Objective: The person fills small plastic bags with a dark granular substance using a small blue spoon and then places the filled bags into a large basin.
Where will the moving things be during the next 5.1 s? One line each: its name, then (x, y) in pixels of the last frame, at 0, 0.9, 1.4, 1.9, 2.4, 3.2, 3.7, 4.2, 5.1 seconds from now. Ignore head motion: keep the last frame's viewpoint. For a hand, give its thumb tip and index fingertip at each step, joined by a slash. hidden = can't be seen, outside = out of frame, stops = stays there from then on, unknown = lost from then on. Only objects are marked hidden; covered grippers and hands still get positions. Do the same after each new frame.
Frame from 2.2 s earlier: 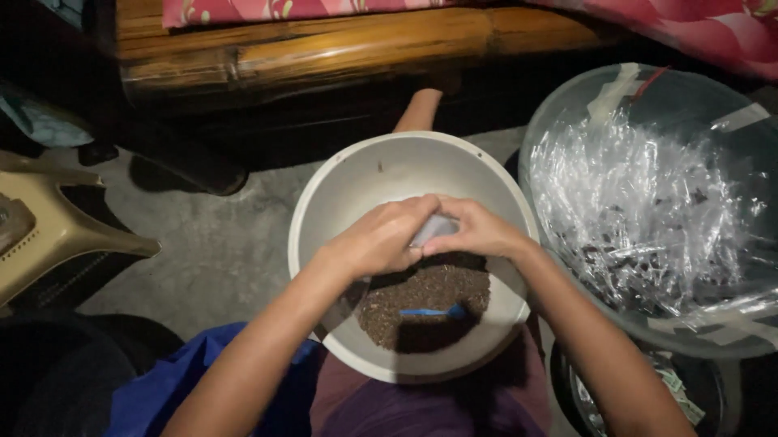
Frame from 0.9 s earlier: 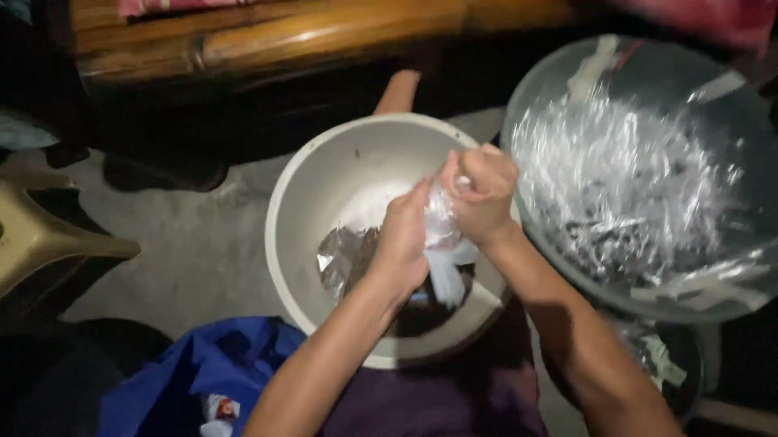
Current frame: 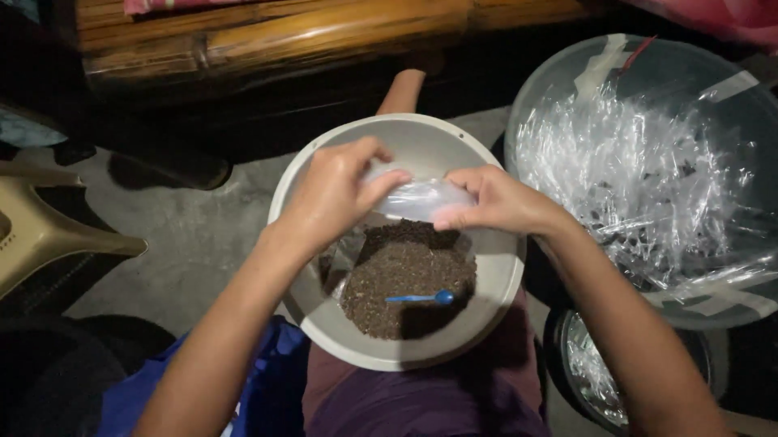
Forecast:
bundle of clear plastic bags: (419, 199) (392, 210) (353, 224) stops
small blue spoon: (422, 297) (412, 303) (416, 291) (420, 276) (425, 258) (459, 221) (481, 220) hidden hidden
small clear plastic bag: hidden hidden hidden (431, 233) (429, 232) (420, 258) (432, 307) (451, 237) (425, 244)
left hand: (404, 178)/(386, 167) (384, 203)/(382, 190) (447, 243)/(450, 234) (434, 234)/(430, 231) (433, 217)/(434, 206) (418, 287)/(381, 255) (453, 297)/(437, 280) (472, 220)/(434, 190) (432, 238)/(436, 224)
right hand: (437, 233)/(442, 212) (427, 319)/(421, 307) (449, 284)/(456, 279) (429, 272)/(435, 272) (424, 249)/(422, 252) (454, 220)/(451, 223) (482, 199)/(472, 215) (462, 226)/(432, 244) (459, 237)/(428, 231)

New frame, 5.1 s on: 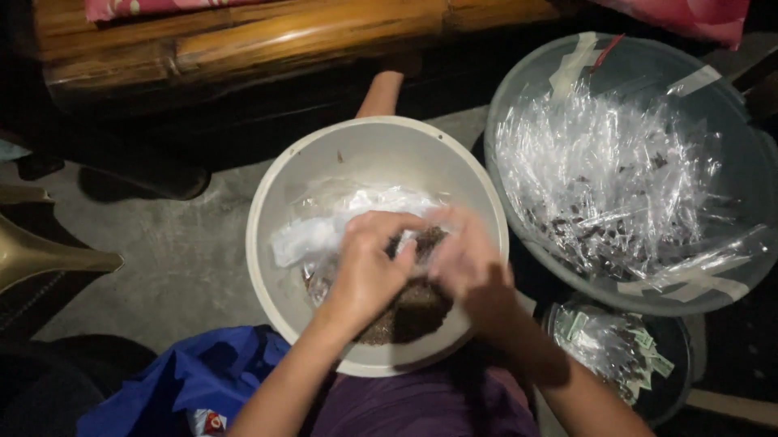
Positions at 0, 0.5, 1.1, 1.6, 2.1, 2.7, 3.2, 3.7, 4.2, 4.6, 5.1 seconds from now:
small blue spoon: hidden (467, 257) (457, 272) (457, 253) (458, 231) (437, 243) (454, 218) (514, 213) (490, 219) (466, 231) (466, 227)
small clear plastic bag: (411, 246) (422, 266) (418, 243) (591, 191) hidden hidden hidden hidden hidden hidden hidden
small clear plastic bag: hidden hidden hidden hidden (436, 216) (390, 309) (423, 292) (464, 243) (468, 213) (437, 221) (406, 246)
left hand: (417, 240)/(421, 226) (427, 275)/(427, 258) (391, 210)/(393, 216) (442, 201)/(439, 207) (443, 207)/(443, 204) (421, 282)/(396, 272) (442, 243)/(418, 219) (451, 258)/(430, 232) (471, 207)/(465, 197) (477, 242)/(456, 195) (395, 194)/(404, 201)
right hand: (444, 238)/(413, 233) (437, 269)/(433, 263) (434, 262)/(430, 263) (582, 193)/(590, 196) (472, 217)/(462, 213) (434, 228)/(430, 246) (460, 227)/(447, 209) (491, 208)/(477, 208) (457, 222)/(472, 179) (451, 256)/(438, 214) (420, 283)/(411, 286)

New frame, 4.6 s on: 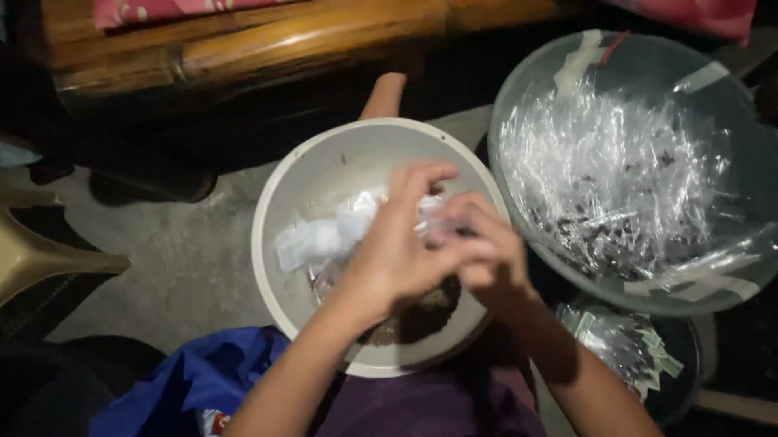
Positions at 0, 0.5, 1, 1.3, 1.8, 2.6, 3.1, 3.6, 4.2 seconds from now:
small blue spoon: (464, 231) (465, 227) (466, 223) (463, 259) (482, 261) (462, 246) (447, 236) (419, 274) (462, 231)
small clear plastic bag: (435, 221) (406, 245) (442, 254) (427, 244) (436, 264) (596, 196) hidden hidden hidden
small clear plastic bag: hidden hidden hidden hidden hidden hidden (446, 218) (386, 275) (419, 308)
left hand: (475, 240)/(454, 195) (394, 195)/(403, 202) (444, 250)/(451, 243) (430, 237)/(430, 229) (449, 282)/(442, 252) (447, 221)/(443, 212) (455, 200)/(451, 198) (392, 261)/(359, 239) (451, 283)/(429, 242)
right hand: (450, 256)/(437, 214) (420, 282)/(411, 285) (451, 215)/(450, 225) (435, 250)/(436, 248) (452, 251)/(451, 246) (589, 197)/(604, 188) (448, 224)/(438, 210) (416, 263)/(414, 268) (467, 225)/(452, 230)

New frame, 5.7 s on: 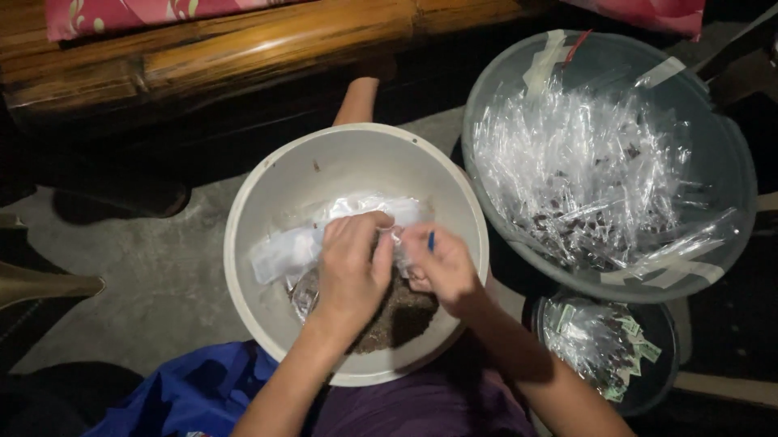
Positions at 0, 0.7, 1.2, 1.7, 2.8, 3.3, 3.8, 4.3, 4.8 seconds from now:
small blue spoon: (430, 243) (439, 266) (444, 254) (448, 240) (490, 196) (472, 206) (458, 214) (447, 220) (447, 239)
small clear plastic bag: (399, 246) (405, 241) (571, 186) hidden hidden hidden hidden hidden hidden
small clear plastic bag: hidden hidden hidden (420, 214) (391, 310) (425, 242) (387, 244) (421, 248) (405, 249)
left hand: (390, 236)/(397, 227) (373, 200)/(379, 212) (425, 208)/(419, 203) (422, 202)/(419, 198) (418, 266)/(400, 240) (419, 261)/(420, 243) (391, 250)/(399, 226) (408, 240)/(421, 243) (402, 240)/(399, 241)
right hand: (408, 238)/(411, 234) (414, 253)/(411, 258) (562, 189)/(568, 194) (460, 215)/(448, 196) (474, 207)/(460, 207) (451, 236)/(436, 237) (406, 278)/(401, 267) (425, 215)/(429, 222) (423, 236)/(417, 246)

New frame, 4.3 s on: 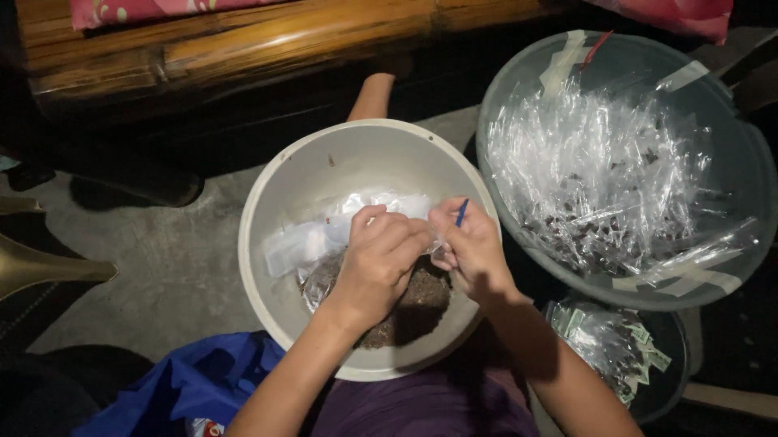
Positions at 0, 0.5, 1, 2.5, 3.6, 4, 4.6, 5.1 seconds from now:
small blue spoon: (459, 217) (459, 237) (454, 259) (406, 258) hidden hidden (453, 246) (452, 259)
small clear plastic bag: (434, 244) (417, 245) (416, 230) hidden hidden hidden hidden hidden
small clear plastic bag: hidden hidden hidden (349, 296) (451, 243) (386, 264) (419, 242) (420, 242)
left hand: (422, 236)/(435, 239) (414, 236)/(412, 237) (360, 156)/(371, 171) (377, 248)/(337, 226) (433, 245)/(435, 233) (381, 214)/(390, 202) (412, 249)/(411, 236) (402, 211)/(406, 214)
right hand: (438, 211)/(442, 219) (435, 233)/(429, 243) (434, 246)/(436, 253) (403, 262)/(401, 274) (485, 216)/(452, 225) (408, 274)/(393, 276) (423, 255)/(417, 244) (426, 247)/(420, 253)

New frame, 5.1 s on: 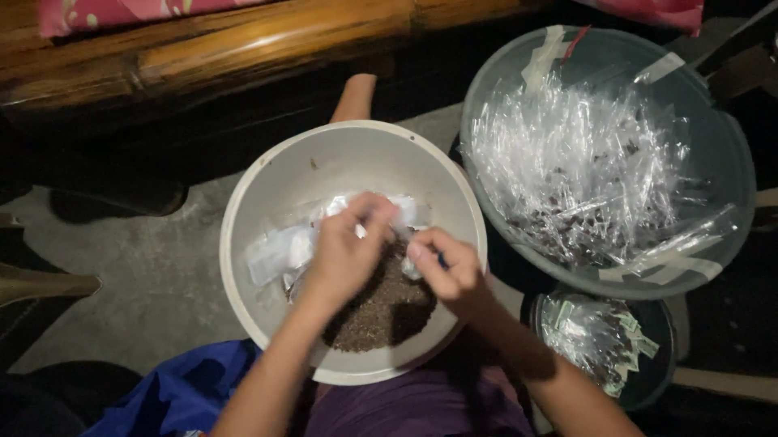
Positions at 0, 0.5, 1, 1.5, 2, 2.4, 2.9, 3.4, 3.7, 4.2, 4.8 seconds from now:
small blue spoon: (440, 259) (442, 248) (443, 237) (394, 290) (442, 229) (414, 260) (426, 286) (437, 235) (442, 215) (448, 256) hidden
small clear plastic bag: (407, 243) (557, 178) hidden hidden hidden hidden hidden hidden hidden hidden hidden
small clear plastic bag: hidden hidden (411, 208) (334, 299) (401, 306) (400, 251) (383, 245) (384, 235) (418, 245) (408, 269) (471, 241)
left hand: (387, 212)/(392, 215) (427, 209)/(421, 197) (417, 192)/(414, 188) (359, 256)/(318, 238) (421, 284)/(403, 256) (412, 249)/(387, 217) (356, 203)/(363, 199) (397, 246)/(392, 218) (397, 242)/(415, 238) (408, 259)/(405, 247) (371, 143)/(372, 146)
right hand: (413, 247)/(407, 254) (547, 185)/(556, 187) (454, 211)/(444, 191) (396, 270)/(392, 280) (448, 221)/(435, 225) (401, 276)/(380, 253) (438, 288)/(413, 285) (408, 277)/(399, 269) (416, 212)/(427, 212) (420, 259)/(418, 269) (481, 237)/(476, 235)

